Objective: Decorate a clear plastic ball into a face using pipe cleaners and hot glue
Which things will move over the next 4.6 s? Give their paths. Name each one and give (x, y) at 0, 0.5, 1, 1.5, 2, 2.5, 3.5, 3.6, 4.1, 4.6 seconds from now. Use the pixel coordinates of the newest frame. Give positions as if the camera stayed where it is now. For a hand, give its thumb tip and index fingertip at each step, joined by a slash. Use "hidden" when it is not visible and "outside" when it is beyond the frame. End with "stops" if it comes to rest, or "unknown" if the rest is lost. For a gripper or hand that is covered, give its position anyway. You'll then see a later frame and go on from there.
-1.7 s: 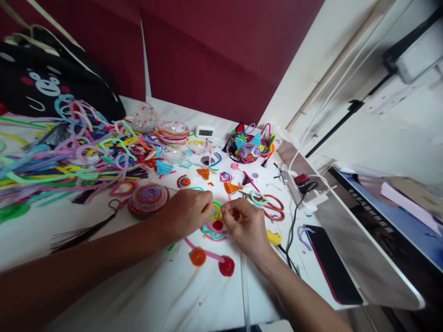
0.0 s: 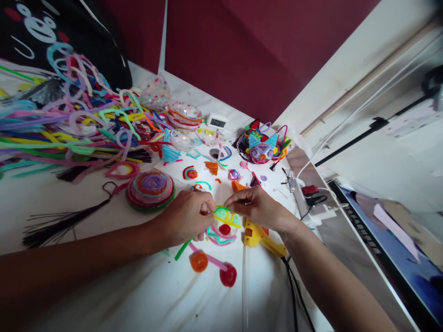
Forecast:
green pipe cleaner: (189, 242) (187, 246) (196, 240) (204, 232) (205, 230) (204, 232) (207, 245) (207, 246) (216, 249) (227, 250)
left hand: (209, 216)/(213, 217) (207, 218)/(213, 218) (209, 218)/(213, 217) (212, 212)/(213, 214) (213, 211)/(214, 210) (216, 209)/(219, 207) (231, 216)/(227, 210) (231, 217)/(228, 214) (237, 223)/(223, 232) (246, 223)/(229, 231)
right hand: (230, 209)/(224, 212) (231, 213)/(230, 214) (229, 213)/(229, 214) (227, 211)/(228, 213) (227, 211)/(228, 213) (230, 211)/(231, 212) (235, 224)/(229, 208) (236, 226)/(228, 211) (239, 239)/(227, 217) (238, 239)/(231, 212)

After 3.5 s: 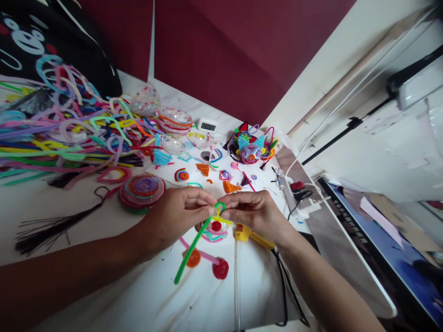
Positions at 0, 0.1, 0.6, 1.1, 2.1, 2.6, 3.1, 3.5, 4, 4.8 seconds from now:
green pipe cleaner: (197, 239) (197, 240) (204, 241) (214, 240) (248, 230) (249, 239) (246, 240) (239, 243) (236, 247) (236, 247)
clear plastic ball with clown face: (215, 227) (215, 227) (215, 227) (215, 227) (215, 227) (214, 223) (215, 223) (222, 225) (227, 226) (226, 230)
left hand: (219, 212)/(216, 207) (219, 212)/(216, 210) (224, 217)/(213, 227) (231, 215)/(217, 225) (205, 223)/(210, 197) (202, 235)/(217, 199) (203, 230)/(224, 198) (206, 231)/(234, 195) (221, 226)/(225, 191) (219, 219)/(222, 201)
right hand: (222, 218)/(216, 204) (222, 220)/(216, 207) (224, 229)/(214, 212) (223, 229)/(217, 207) (241, 250)/(246, 246) (244, 249)/(247, 254) (240, 254)/(244, 259) (235, 253)/(239, 257) (235, 258)/(236, 260) (238, 259)/(238, 266)

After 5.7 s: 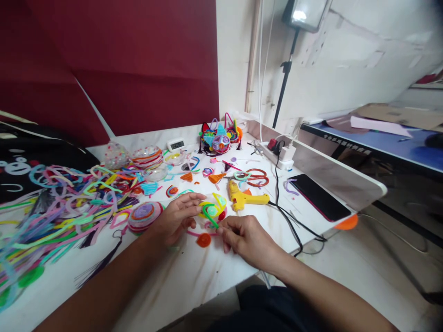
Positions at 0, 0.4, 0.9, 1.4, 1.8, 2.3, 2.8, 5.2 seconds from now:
right hand: (222, 231)/(225, 248) (219, 232)/(222, 249) (223, 235)/(226, 249) (228, 237)/(229, 248) (225, 233)/(223, 235) (221, 226)/(215, 221) (221, 230)/(208, 221) (219, 238)/(206, 232)

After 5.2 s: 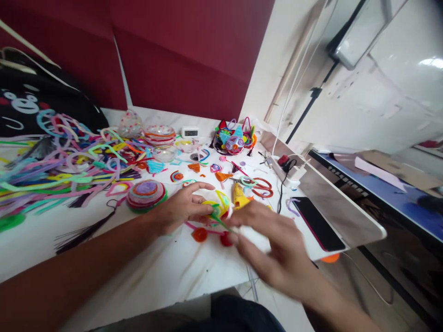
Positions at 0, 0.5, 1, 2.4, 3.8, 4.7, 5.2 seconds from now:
green pipe cleaner: (221, 222) (218, 221) (218, 220) (212, 215) (219, 220) stops
right hand: (232, 236)/(222, 226) (224, 210)/(217, 209) (226, 214)/(217, 211) (219, 220)/(217, 208) (227, 221)/(225, 208) (224, 208)/(219, 210) (224, 209)/(217, 209)

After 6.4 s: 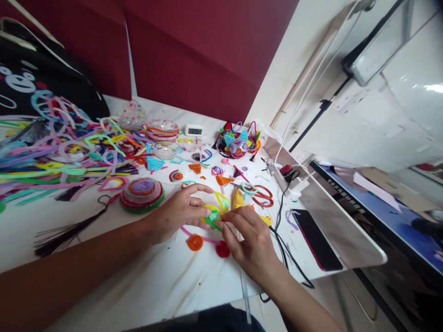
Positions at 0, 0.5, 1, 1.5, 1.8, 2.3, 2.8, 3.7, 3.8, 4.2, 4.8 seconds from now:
green pipe cleaner: (215, 225) (210, 219) (207, 220) (208, 220) (210, 221) (210, 220) (211, 223) (223, 228) (223, 226) (222, 222) (223, 218)
clear plastic ball with clown face: (216, 211) (215, 209) (215, 209) (216, 208) (216, 207) (217, 207) (217, 209) (216, 204) (215, 203) (213, 199) (212, 196)
yellow hot glue gun: (239, 200) (239, 200) (239, 200) (239, 200) (239, 200) (239, 200) (239, 200) (248, 208) (247, 208) (242, 206) (258, 193)
left hand: (216, 210)/(213, 194) (216, 206)/(213, 193) (212, 202)/(213, 192) (214, 203)/(214, 191) (215, 205)/(213, 190) (214, 208)/(213, 191) (216, 209)/(213, 191) (216, 205)/(210, 188) (216, 204)/(209, 187) (212, 201)/(207, 185) (208, 196)/(205, 181)
right hand: (223, 225)/(219, 224) (217, 230)/(212, 229) (217, 229)/(209, 229) (216, 228)/(210, 229) (217, 227)/(211, 227) (218, 227)/(212, 232) (217, 231)/(212, 229) (274, 227)/(266, 225) (276, 224)/(268, 220) (257, 221)/(244, 206) (264, 207)/(256, 196)

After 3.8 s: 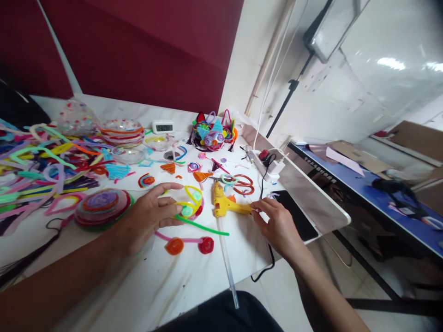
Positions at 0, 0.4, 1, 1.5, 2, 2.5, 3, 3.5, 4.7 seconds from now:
clear plastic ball with clown face: (190, 204) (187, 201) (185, 197) stops
yellow hot glue gun: (224, 203) (220, 201) (236, 187) (234, 202) (227, 206) (225, 209) (226, 212) stops
left hand: (188, 205)/(182, 188) (185, 202)/(179, 186) (180, 198)/(177, 182) stops
right hand: (255, 212)/(248, 209) (238, 212)/(225, 199) (242, 198)/(232, 188) (230, 219)/(229, 220) (224, 221)/(228, 223) (222, 223)/(222, 223) (226, 226)/(223, 224) (226, 226)/(225, 225) (227, 225)/(228, 225)

